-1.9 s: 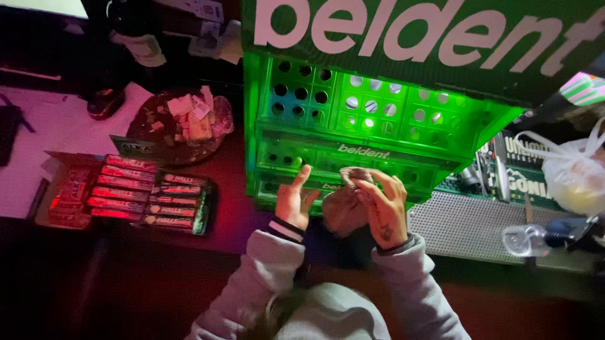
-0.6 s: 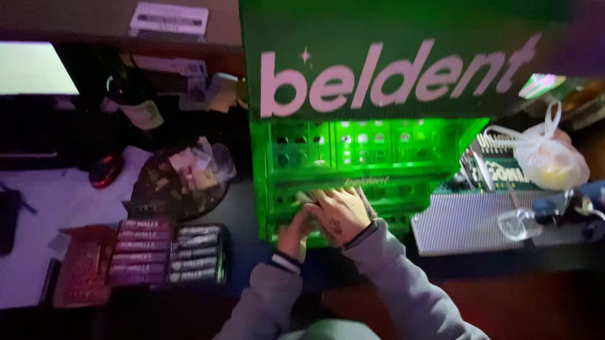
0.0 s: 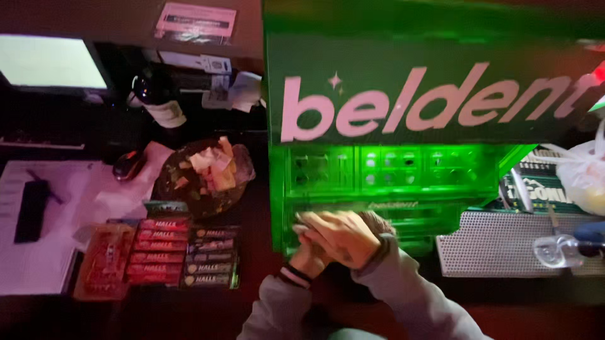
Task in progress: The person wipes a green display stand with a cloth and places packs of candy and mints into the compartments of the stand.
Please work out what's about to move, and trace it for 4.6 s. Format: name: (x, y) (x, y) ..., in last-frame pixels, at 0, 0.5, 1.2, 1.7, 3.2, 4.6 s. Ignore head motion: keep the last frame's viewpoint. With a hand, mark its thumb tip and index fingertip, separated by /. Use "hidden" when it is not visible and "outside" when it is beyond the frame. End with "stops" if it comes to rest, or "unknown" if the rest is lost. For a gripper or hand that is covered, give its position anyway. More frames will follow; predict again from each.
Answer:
grey-beige cleaning cloth: (364, 223) (325, 205) (301, 200) (321, 213) (374, 201) (421, 202)
left hand: (287, 228)/(312, 217) (264, 214)/(276, 198) (260, 203)/(300, 191) (273, 204)/(281, 184) (285, 214)/(276, 204) (350, 198)/(338, 206)
right hand: (303, 232)/(301, 221) (300, 218)/(298, 206) (280, 192)/(285, 193) (277, 227)/(275, 201) (346, 189)/(348, 156) (392, 209)/(403, 188)

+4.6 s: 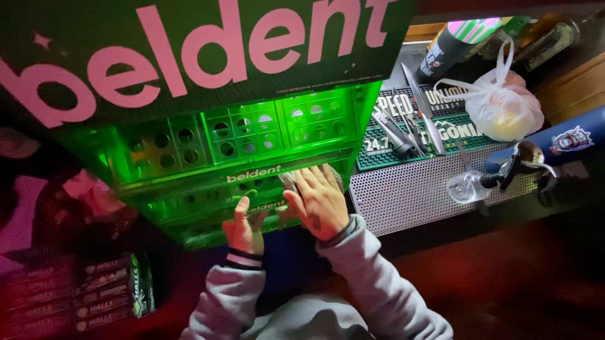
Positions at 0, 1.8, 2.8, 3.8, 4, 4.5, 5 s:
grey-beige cleaning cloth: (312, 181) (314, 169) (321, 184) (343, 207) (356, 191) (365, 180) (375, 196)
left hand: (247, 193)/(245, 202) (255, 201)/(246, 193) (245, 206)/(255, 214) (245, 190)/(248, 188) (243, 190)/(248, 188) (243, 192)/(249, 189) (252, 208)/(250, 189)
right hand: (283, 197)/(293, 171) (298, 147)/(309, 122) (278, 183)/(284, 186) (358, 188)/(362, 179) (375, 158)/(369, 158) (391, 152)/(378, 145) (389, 194)/(382, 189)

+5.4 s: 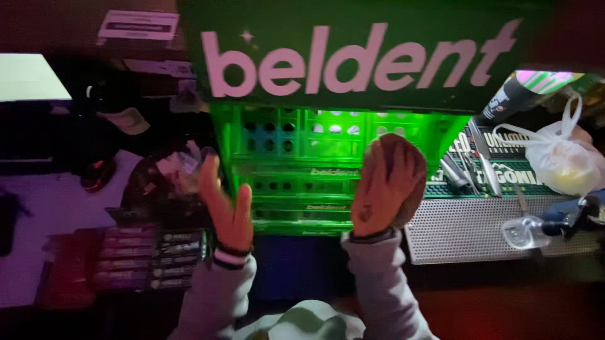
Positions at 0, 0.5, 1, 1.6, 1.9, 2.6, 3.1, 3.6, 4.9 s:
grey-beige cleaning cloth: (397, 175) (227, 167) (239, 202) (231, 253) (207, 224) (193, 96) (261, 140) (260, 162) (247, 133)
left hand: (248, 186)/(221, 162) (177, 151)/(208, 136) (200, 145)/(221, 135) (211, 187)/(211, 160) (189, 187)/(232, 179) (204, 91)/(222, 111) (274, 149)/(278, 132) (262, 174)/(270, 170) (238, 113)/(244, 101)
right hand: (363, 157)/(379, 138) (204, 167)/(197, 143) (220, 208)/(211, 185) (224, 248)/(228, 229) (215, 202)/(230, 170) (274, 180)/(279, 156) (266, 190)/(275, 164) (260, 185)/(271, 162) (257, 185)/(268, 161)

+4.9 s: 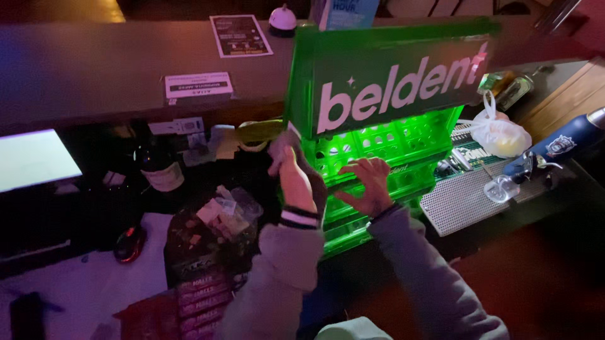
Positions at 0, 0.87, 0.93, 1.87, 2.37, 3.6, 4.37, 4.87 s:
grey-beige cleaning cloth: (293, 162) (523, 89) (528, 114) (499, 129) (522, 105) (406, 208) (410, 223) (424, 230)
left hand: (285, 146)/(283, 137) (511, 116)/(518, 114) (578, 110)/(557, 135) (522, 50)/(512, 29) (547, 41)/(518, 32) (388, 116)/(369, 120) unknown
right hand: (332, 196)/(338, 173) (496, 162)/(487, 144) (518, 169)/(509, 152) (511, 138)/(483, 121) (530, 121)/(505, 95) (409, 194)/(403, 211) (417, 220)/(403, 235) (427, 232)/(413, 234)

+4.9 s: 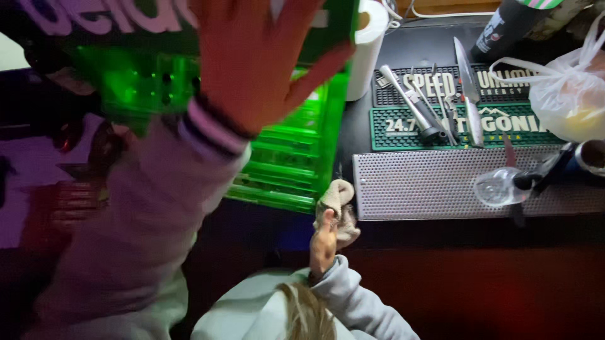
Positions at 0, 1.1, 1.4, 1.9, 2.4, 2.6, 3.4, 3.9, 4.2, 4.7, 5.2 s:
grey-beige cleaning cloth: (338, 210) (300, 206) (245, 212) (301, 214) (311, 277) (248, 237) (209, 187) (220, 196) (223, 195) (230, 193) (244, 185)
right hand: (329, 214)/(331, 208) (252, 201)/(270, 180) (192, 216)/(195, 194) (317, 219)/(319, 203) (323, 229)/(309, 252) (251, 223)/(250, 221) (209, 158)/(210, 141) (227, 187)/(229, 179) (214, 192)/(218, 180) (220, 195)/(219, 180) (219, 190)/(221, 181)

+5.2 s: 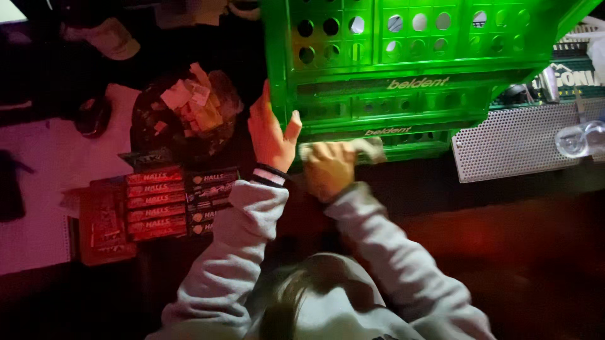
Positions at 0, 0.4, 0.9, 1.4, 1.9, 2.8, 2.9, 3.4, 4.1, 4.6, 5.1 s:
grey-beige cleaning cloth: (340, 156) (335, 158) (353, 166) (358, 150) (347, 145) (360, 166) (361, 172) (372, 169) (370, 159) (369, 158) (373, 151)
left hand: (296, 114)/(267, 85) (295, 115)/(266, 88) (295, 115)/(266, 88) (293, 117)/(265, 93) (291, 118)/(264, 95) (342, 183)/(335, 148) (343, 185)/(334, 151) (349, 178)/(336, 145) (355, 186)/(340, 146) (355, 187)/(342, 146) (358, 190)/(338, 152)
right hand: (310, 163)/(310, 154) (307, 163)/(308, 151) (354, 173)/(358, 165) (328, 155)/(330, 143) (317, 132)/(318, 114) (354, 163)/(353, 153) (348, 156)/(350, 152) (384, 157)/(381, 145) (351, 163)/(348, 149) (349, 158)/(351, 147) (343, 149)/(349, 145)

